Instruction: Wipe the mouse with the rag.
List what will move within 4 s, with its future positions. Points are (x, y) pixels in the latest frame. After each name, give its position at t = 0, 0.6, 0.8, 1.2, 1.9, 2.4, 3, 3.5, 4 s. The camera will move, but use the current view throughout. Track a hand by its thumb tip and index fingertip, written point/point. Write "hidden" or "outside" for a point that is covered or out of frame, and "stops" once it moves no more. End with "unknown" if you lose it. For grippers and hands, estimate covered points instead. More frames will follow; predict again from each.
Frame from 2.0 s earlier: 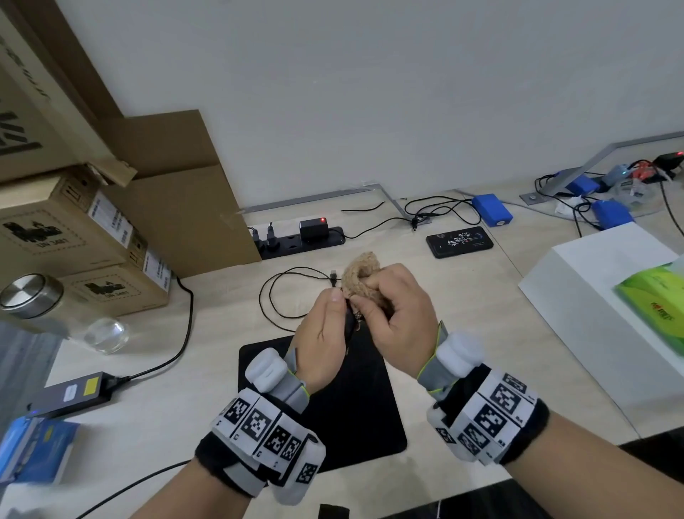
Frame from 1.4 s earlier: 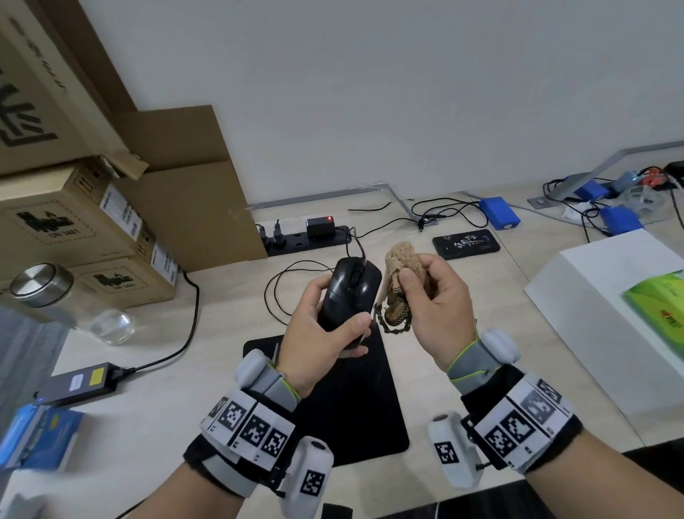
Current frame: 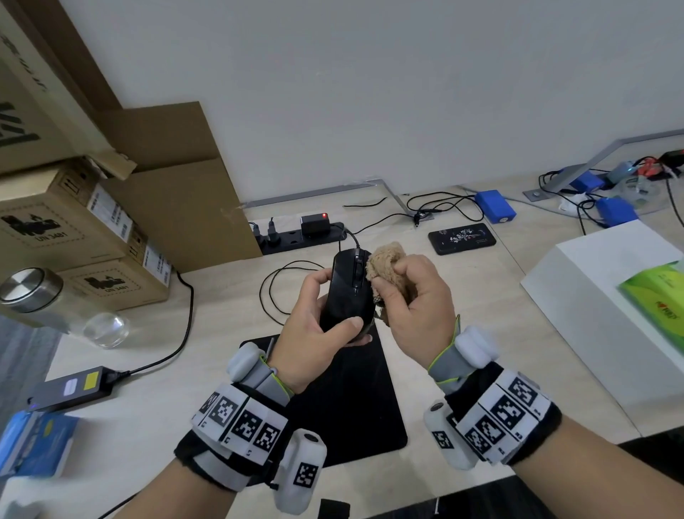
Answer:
black wired mouse: (349, 291) (340, 294) (343, 303) (347, 314) (339, 322) (331, 311) (336, 317) (332, 332) (350, 360)
brown rag: (388, 272) (372, 278) (378, 279) (374, 275) (370, 284) (386, 297) (381, 300) (359, 293) (375, 318)
left hand: (359, 322)/(344, 280) (356, 324)/(340, 283) (354, 333)/(341, 288) (360, 342)/(349, 294) (344, 336)/(341, 297) (338, 330)/(333, 305) (321, 321)/(334, 309) (325, 332)/(342, 318) (338, 359)/(349, 342)
right hand: (380, 281)/(390, 281) (366, 296)/(372, 287) (372, 295)/(381, 291) (371, 290)/(377, 280) (367, 302)/(368, 294) (393, 287)/(393, 287) (399, 293)/(369, 285) (362, 290)/(341, 286) (369, 290)/(393, 306)

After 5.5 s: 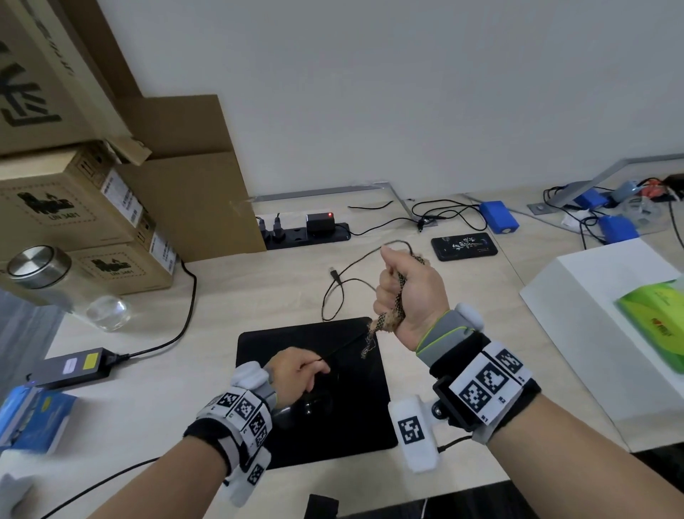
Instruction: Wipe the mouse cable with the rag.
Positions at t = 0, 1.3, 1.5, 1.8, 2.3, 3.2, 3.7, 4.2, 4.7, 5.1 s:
brown rag: (389, 310) (407, 285) (389, 297) (391, 298) (398, 289) (391, 297) (371, 293) (370, 290) (379, 298) (381, 300)
left hand: (319, 365)/(324, 383) (289, 341)/(279, 328) (346, 310)/(337, 282) (348, 314)/(343, 325) (271, 338)/(266, 334) (303, 359)/(296, 358) (350, 317)/(351, 310) (355, 303)/(346, 273) (338, 284)/(348, 288) (352, 283)/(357, 296)
right hand: (384, 250)/(407, 271) (412, 224)/(423, 244) (388, 240)/(401, 261) (397, 239)/(409, 260) (405, 232)/(416, 251) (390, 244)/(407, 263) (380, 248)/(379, 263) (354, 261)/(353, 277) (402, 257)/(356, 275) (385, 262)/(340, 269)

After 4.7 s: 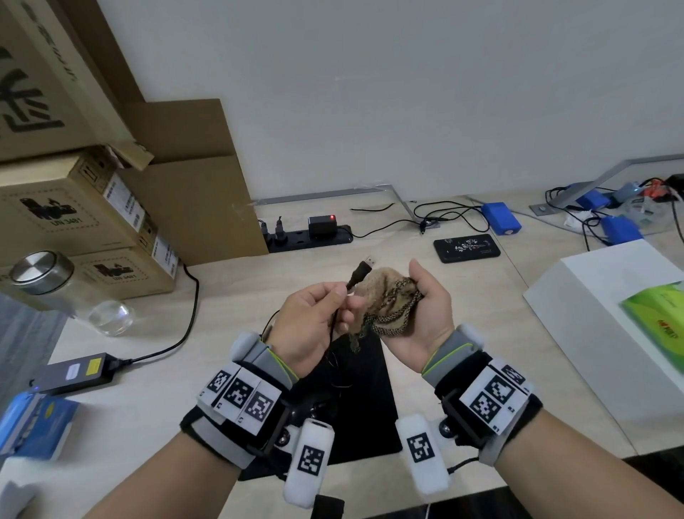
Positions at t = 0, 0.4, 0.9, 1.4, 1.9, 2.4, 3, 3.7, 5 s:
brown rag: (385, 303) (387, 305) (380, 304) (378, 308) (366, 312) (360, 312) (368, 316) (369, 309) (382, 310)
left hand: (344, 289)/(354, 293) (357, 288)/(363, 301) (334, 275)/(340, 281) (329, 278)/(335, 286) (350, 283)/(349, 304) (345, 291)/(335, 295) (329, 288)/(328, 286) (357, 287)/(363, 290) (342, 293)/(346, 306)
right hand: (407, 261)/(362, 280) (392, 267)/(346, 274) (395, 291)/(354, 277) (397, 278)/(363, 284) (397, 304)/(370, 308) (369, 326)/(365, 302) (384, 285)/(398, 303) (371, 288)/(356, 274) (390, 282)/(362, 283)

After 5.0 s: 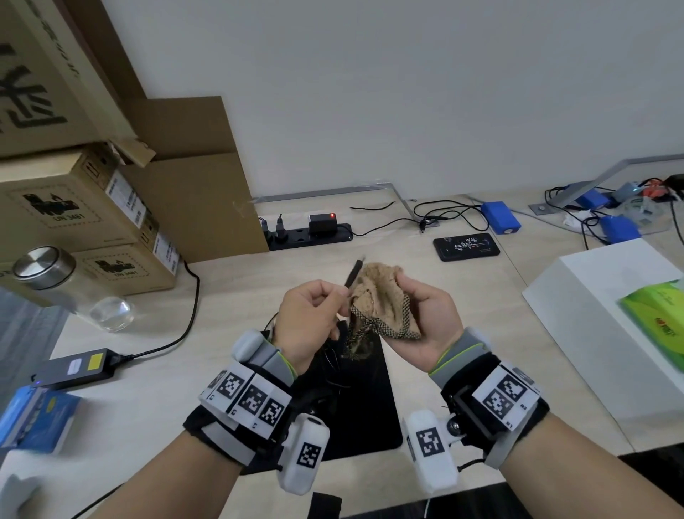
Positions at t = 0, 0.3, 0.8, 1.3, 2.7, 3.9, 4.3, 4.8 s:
brown rag: (381, 305) (374, 307) (357, 310) (366, 308) (373, 300) (389, 299) (357, 307) (360, 310)
left hand: (341, 288)/(345, 302) (343, 287)/(347, 299) (355, 298)/(353, 317) (358, 292)/(362, 312) (368, 293)/(361, 318) (363, 304)/(359, 320) (370, 302)/(371, 320) (347, 315)/(346, 327)
right hand: (388, 278)/(361, 279) (371, 302)/(352, 281) (350, 283)/(345, 289) (369, 267)/(360, 282) (386, 256)/(368, 273) (401, 258)/(382, 271) (362, 277)/(356, 288) (370, 270)/(355, 284)

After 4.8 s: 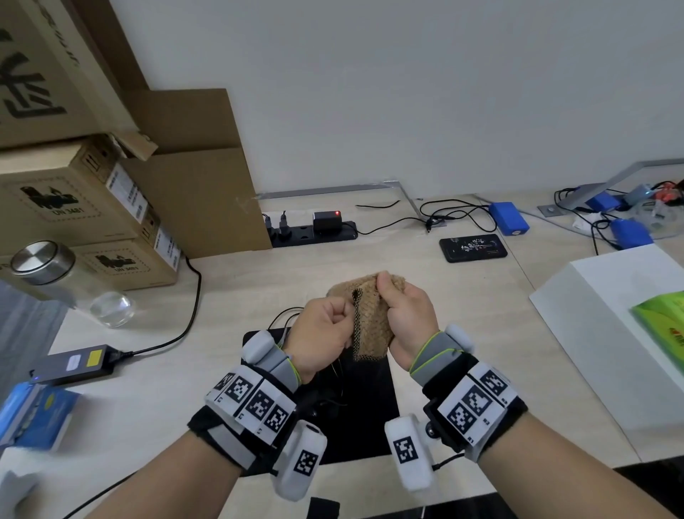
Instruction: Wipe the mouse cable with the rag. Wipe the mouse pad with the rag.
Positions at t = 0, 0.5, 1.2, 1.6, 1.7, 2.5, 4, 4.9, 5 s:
black wired mouse: (324, 410) (324, 410) (357, 365) (433, 368) (449, 370) (479, 362) stops
brown rag: (367, 315) (387, 316) (394, 420) (456, 415) (475, 415) (426, 379) (297, 334) (264, 361) (268, 417)
left hand: (354, 319)/(352, 333) (309, 380)/(288, 367) (364, 390)/(347, 382) (392, 359)/(394, 368) (385, 353)/(391, 359) (325, 316)/(315, 313) (268, 435)/(256, 379) (265, 441)/(255, 375) (264, 441)/(256, 377)
right hand: (379, 274)/(362, 288) (393, 285)/(401, 308) (362, 381)/(379, 393) (421, 380)/(437, 375) (441, 379)/(455, 374) (402, 347)/(406, 330) (299, 334)/(293, 328) (283, 386)/(277, 386) (286, 433)/(275, 433)

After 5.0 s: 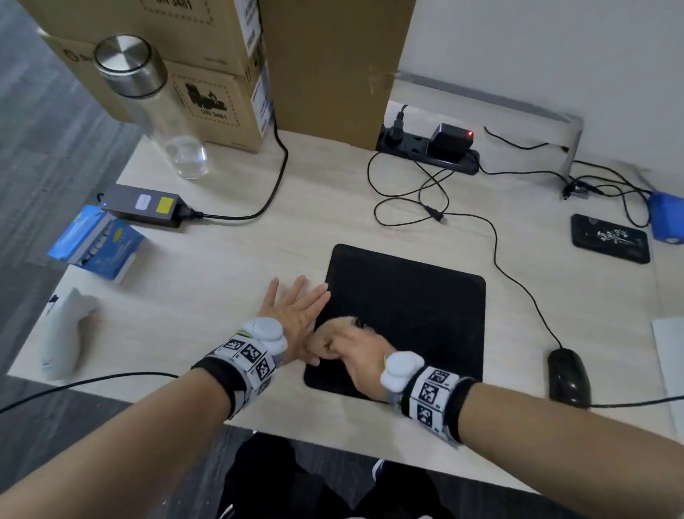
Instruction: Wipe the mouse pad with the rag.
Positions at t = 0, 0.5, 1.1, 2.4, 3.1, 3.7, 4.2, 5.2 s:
brown rag: (331, 335) (363, 245) (341, 316) (380, 283) (390, 265) (427, 279) (402, 376) (451, 287)
left hand: (321, 356)/(327, 290) (322, 358)/(328, 290) (326, 359)/(331, 287) (338, 368)/(353, 290) (336, 368)/(353, 291) (364, 379)/(383, 299) (367, 386)/(385, 305) (387, 380)/(405, 302)
right hand: (347, 359)/(335, 354) (383, 264)/(369, 242) (371, 310)/(354, 303) (396, 306)/(385, 285) (400, 292)/(392, 271) (439, 297)/(425, 285) (424, 388)/(393, 370) (460, 300)/(447, 277)

